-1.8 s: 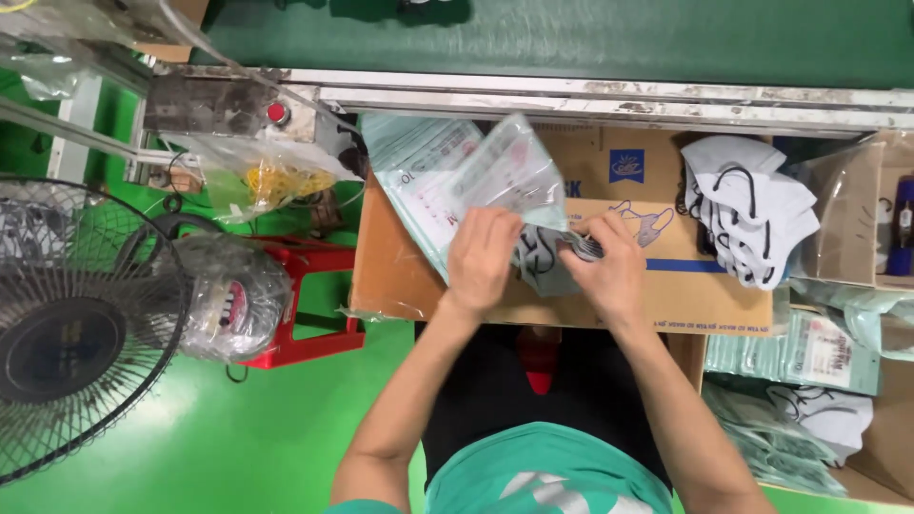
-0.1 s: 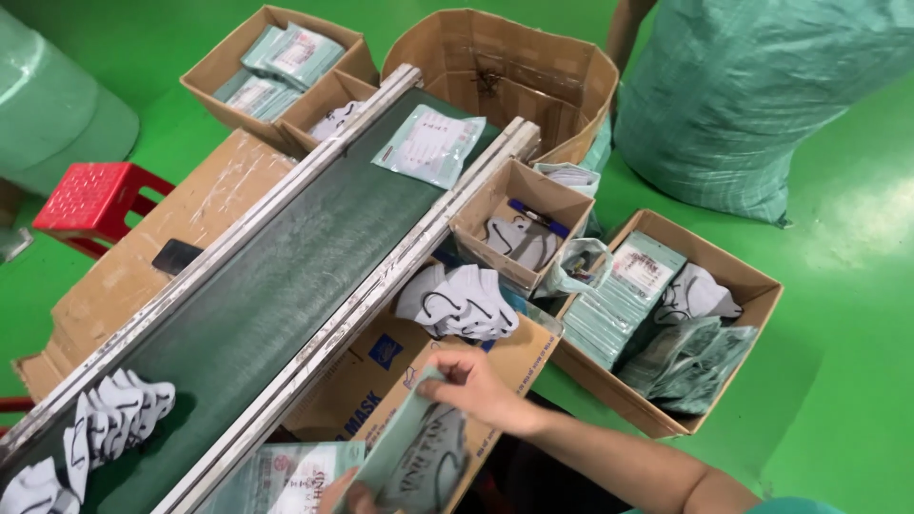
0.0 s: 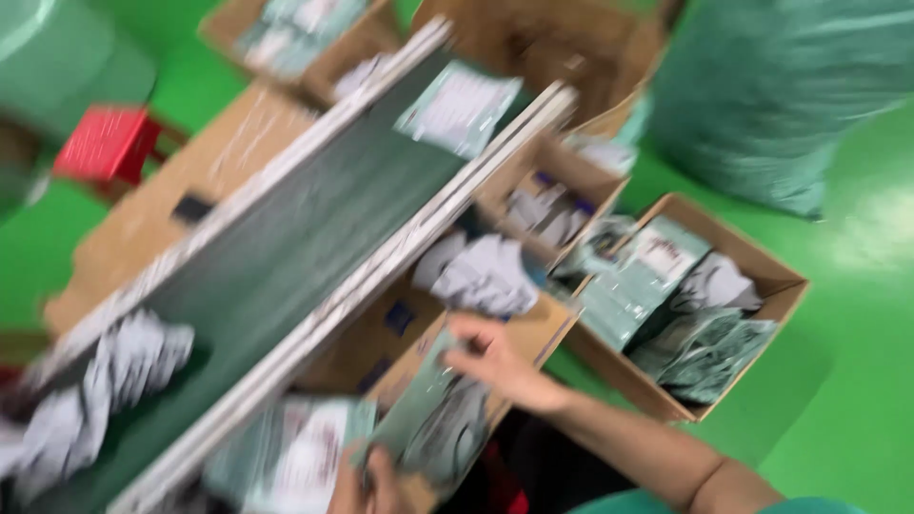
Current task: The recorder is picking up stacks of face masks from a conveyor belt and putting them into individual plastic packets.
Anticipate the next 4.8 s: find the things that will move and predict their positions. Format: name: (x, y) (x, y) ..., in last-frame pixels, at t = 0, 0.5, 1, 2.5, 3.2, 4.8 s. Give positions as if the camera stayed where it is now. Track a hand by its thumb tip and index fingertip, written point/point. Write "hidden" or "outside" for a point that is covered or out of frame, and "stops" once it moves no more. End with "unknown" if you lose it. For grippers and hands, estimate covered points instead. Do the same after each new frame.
pale green plastic packet: (428, 421) (458, 189) (455, 138) stops
pale green plastic packet: (303, 454) (303, 454) (303, 454) (303, 454) (329, 419) (364, 457)
stack of grey face masks: (447, 433) (411, 258) hidden hidden hidden hidden
stack of grey face masks: (136, 364) (136, 364) (97, 394) (428, 357) (395, 434) (380, 470)
left hand: (378, 450)/(372, 440) (307, 496)/outside (282, 509)/outside (358, 462)/(347, 452) (351, 474)/(332, 461) (338, 502)/(341, 492)
right hand: (445, 359)/(437, 348) (426, 262)/(427, 260) (157, 388)/(71, 435) (434, 354)/(436, 358) (384, 429)/(379, 406) (396, 415)/(395, 388)

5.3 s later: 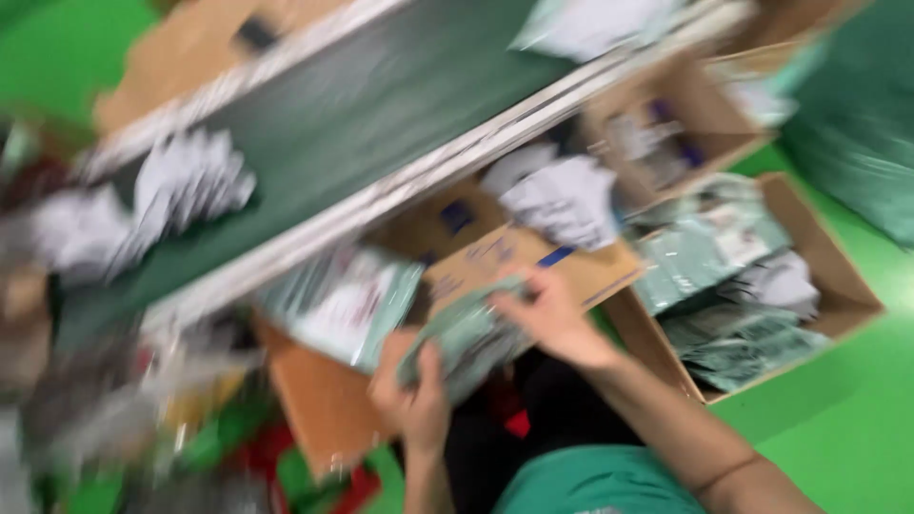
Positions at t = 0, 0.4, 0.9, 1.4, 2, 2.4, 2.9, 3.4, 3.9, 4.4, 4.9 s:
pale green plastic packet: (464, 340) (523, 207) (478, 27) stops
pale green plastic packet: (347, 303) (347, 303) (347, 303) (347, 303) (347, 303) (347, 303) (347, 303) (357, 309) (324, 320) (404, 343) (434, 343)
stack of grey face masks: (478, 350) (469, 247) hidden hidden hidden hidden hidden hidden hidden hidden hidden
stack of grey face masks: (193, 183) (193, 183) (156, 182) (392, 297) (461, 318) (468, 305) (406, 318) (443, 323) (402, 330) (410, 340) (443, 361)
left hand: (431, 342)/(431, 341) (411, 328)/(372, 307) (378, 356)/(340, 332) (405, 321)/(377, 307) (480, 339)/(425, 290) (459, 336)/(404, 306) (382, 327)/(381, 318) (412, 345)/(401, 341) (379, 344)/(383, 342) (411, 362)/(386, 338) (366, 363)/(366, 349)
right hand: (497, 297)/(494, 288) (513, 218)/(505, 219) (202, 202)/(170, 201) (461, 327)/(435, 234) (467, 357)/(460, 266) (493, 297)/(477, 279) (409, 298)/(402, 287) (435, 310)/(438, 290) (437, 328)/(432, 308) (457, 328)/(448, 299) (475, 297)/(473, 278)

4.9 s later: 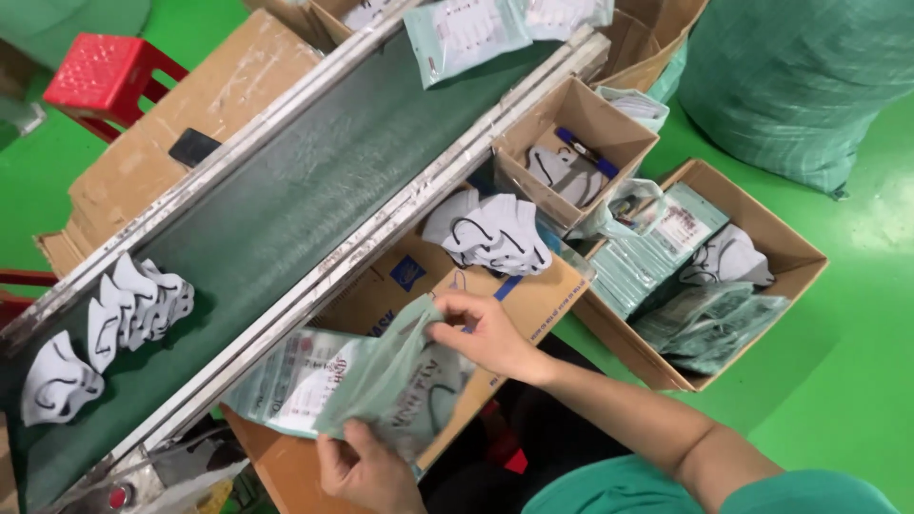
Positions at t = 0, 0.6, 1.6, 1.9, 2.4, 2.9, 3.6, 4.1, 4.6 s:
pale green plastic packet: (397, 383) (405, 393) (352, 211) stops
pale green plastic packet: (307, 378) (307, 378) (307, 378) (307, 378) (307, 378) (307, 378) (307, 378) (359, 331) (347, 371)
stack of grey face masks: (417, 400) (449, 390) hidden hidden hidden hidden hidden hidden hidden
stack of grey face masks: (140, 307) (140, 307) (189, 346) (412, 319) (458, 327) (450, 326) (402, 389) (419, 353) (346, 371)
left hand: (347, 422)/(345, 408) (403, 386)/(396, 388) (236, 410)/(147, 418) (397, 363)/(342, 349) (463, 365)/(397, 335) (442, 373)/(380, 350) (356, 428)/(348, 415) (378, 418)/(336, 426) (410, 394)/(406, 390)
right hand: (432, 332)/(426, 315) (449, 332)/(446, 329) (227, 350)/(191, 358) (417, 355)/(368, 284) (456, 363)/(429, 272) (459, 333)/(440, 307) (394, 373)/(385, 359) (412, 352)/(409, 337) (403, 376)/(392, 368)

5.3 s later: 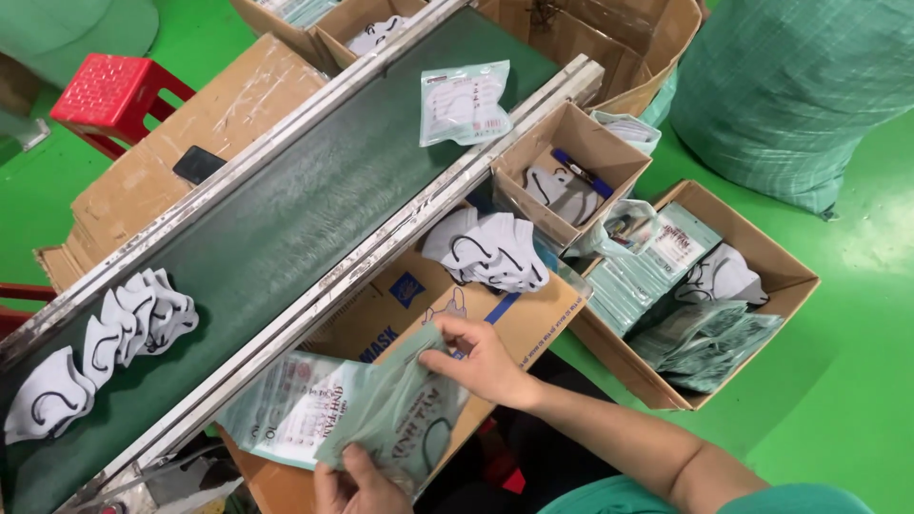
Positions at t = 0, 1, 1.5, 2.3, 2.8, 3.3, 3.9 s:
pale green plastic packet: (400, 414) (409, 141) stops
pale green plastic packet: (300, 410) (300, 410) (300, 410) (300, 410) (300, 410) (341, 385) (321, 414)
stack of grey face masks: (140, 317) (107, 343) (311, 379) (433, 340) (392, 420) (409, 386) (352, 406)
left hand: (348, 449)/(345, 432) (366, 426)/(331, 408) (314, 407)/(261, 406) (405, 397)/(369, 383) (365, 425)/(357, 418) (392, 415)/(385, 409) (379, 416)/(407, 436)
right hand: (427, 362)/(420, 337) (208, 329)/(126, 350) (340, 379)/(292, 374) (462, 323)/(448, 315) (390, 391)/(382, 376) (410, 370)/(408, 352) (411, 390)/(400, 378)

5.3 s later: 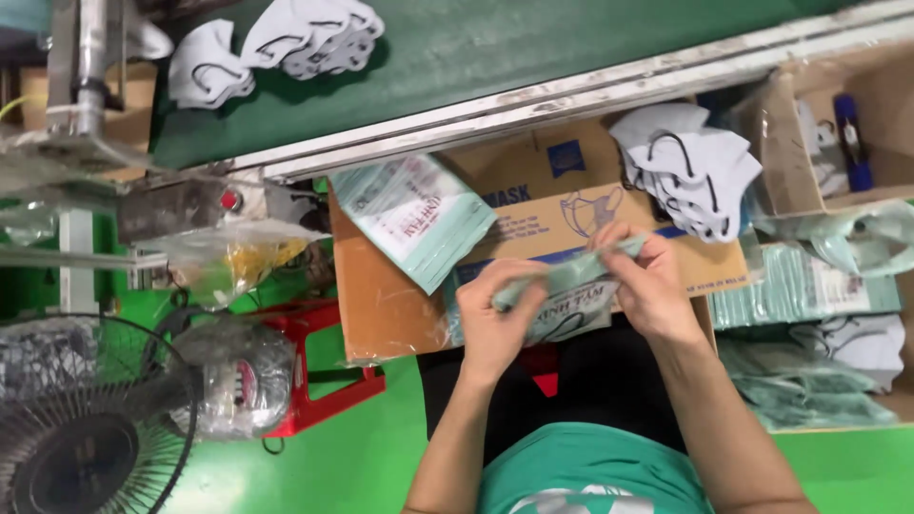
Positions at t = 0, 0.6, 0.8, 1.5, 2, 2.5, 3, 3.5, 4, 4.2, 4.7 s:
pale green plastic packet: (567, 290) outside stops
pale green plastic packet: (417, 218) (417, 218) (417, 218) (417, 218) (417, 218) (417, 218) (417, 218) (456, 187) (454, 204) (524, 180) (527, 254)
stack of grey face masks: (314, 34) (314, 34) (287, 19) (580, 244) (593, 247) (586, 226) (480, 244) (530, 236) (498, 234) (516, 177) (532, 261)
left hand: (536, 279)/(534, 268) (478, 227)/(458, 194) (438, 211)/(413, 175) (576, 280)/(520, 207) (576, 276)/(533, 205) (511, 260)/(490, 223) (445, 255)/(444, 245) (500, 269)/(490, 260) (492, 242)/(484, 239) (563, 269)/(562, 270) (531, 279)/(518, 233)
right hand: (598, 264)/(598, 263) (399, 92)/(331, 40) (312, 55)/(277, 32) (571, 277)/(578, 189) (587, 285)/(636, 168) (608, 225)/(607, 204) (488, 226)/(488, 213) (532, 229)/(540, 209) (543, 251)/(533, 242) (562, 231)/(559, 218) (579, 268)/(579, 244)

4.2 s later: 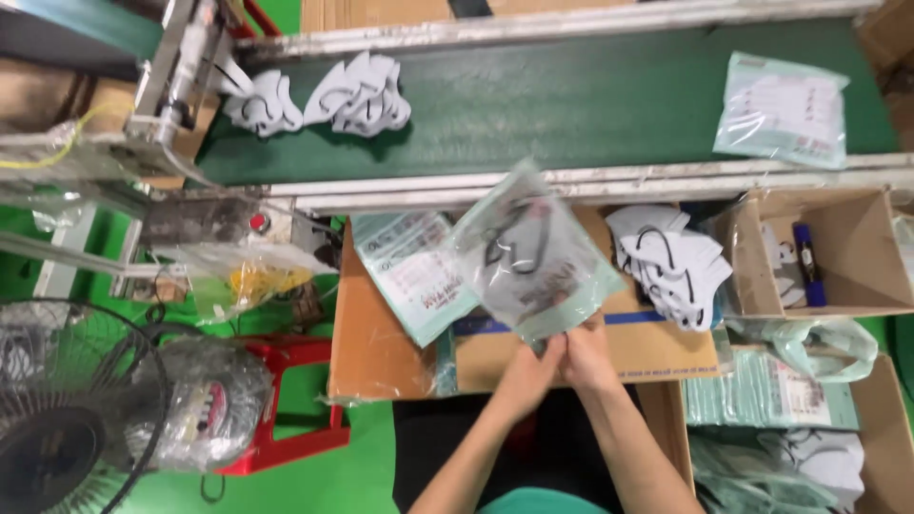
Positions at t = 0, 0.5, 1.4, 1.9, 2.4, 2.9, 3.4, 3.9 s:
pale green plastic packet: (531, 254) (530, 318) (512, 355) (597, 311) (661, 120) (661, 120) (661, 120) hidden
stack of grey face masks: (526, 250) (554, 324) (568, 385) (597, 311) hidden hidden hidden hidden
stack of grey face masks: (357, 94) (357, 94) (357, 94) (357, 94) (338, 100) (541, 286) (589, 326) (572, 314)
left hand: (560, 339)/(559, 340) (542, 337)/(539, 293) (485, 349)/(490, 338) (518, 329)/(508, 294) (449, 319)/(433, 285) (528, 318)/(502, 272) (576, 359)/(551, 285) (534, 346)/(516, 302)
right hand: (562, 304)/(561, 293) (578, 338)/(581, 316) (606, 329)/(608, 324) (622, 294)/(627, 295) (376, 133)/(332, 114) (561, 321)/(571, 234) (583, 350)/(609, 268) (601, 320)/(605, 301)

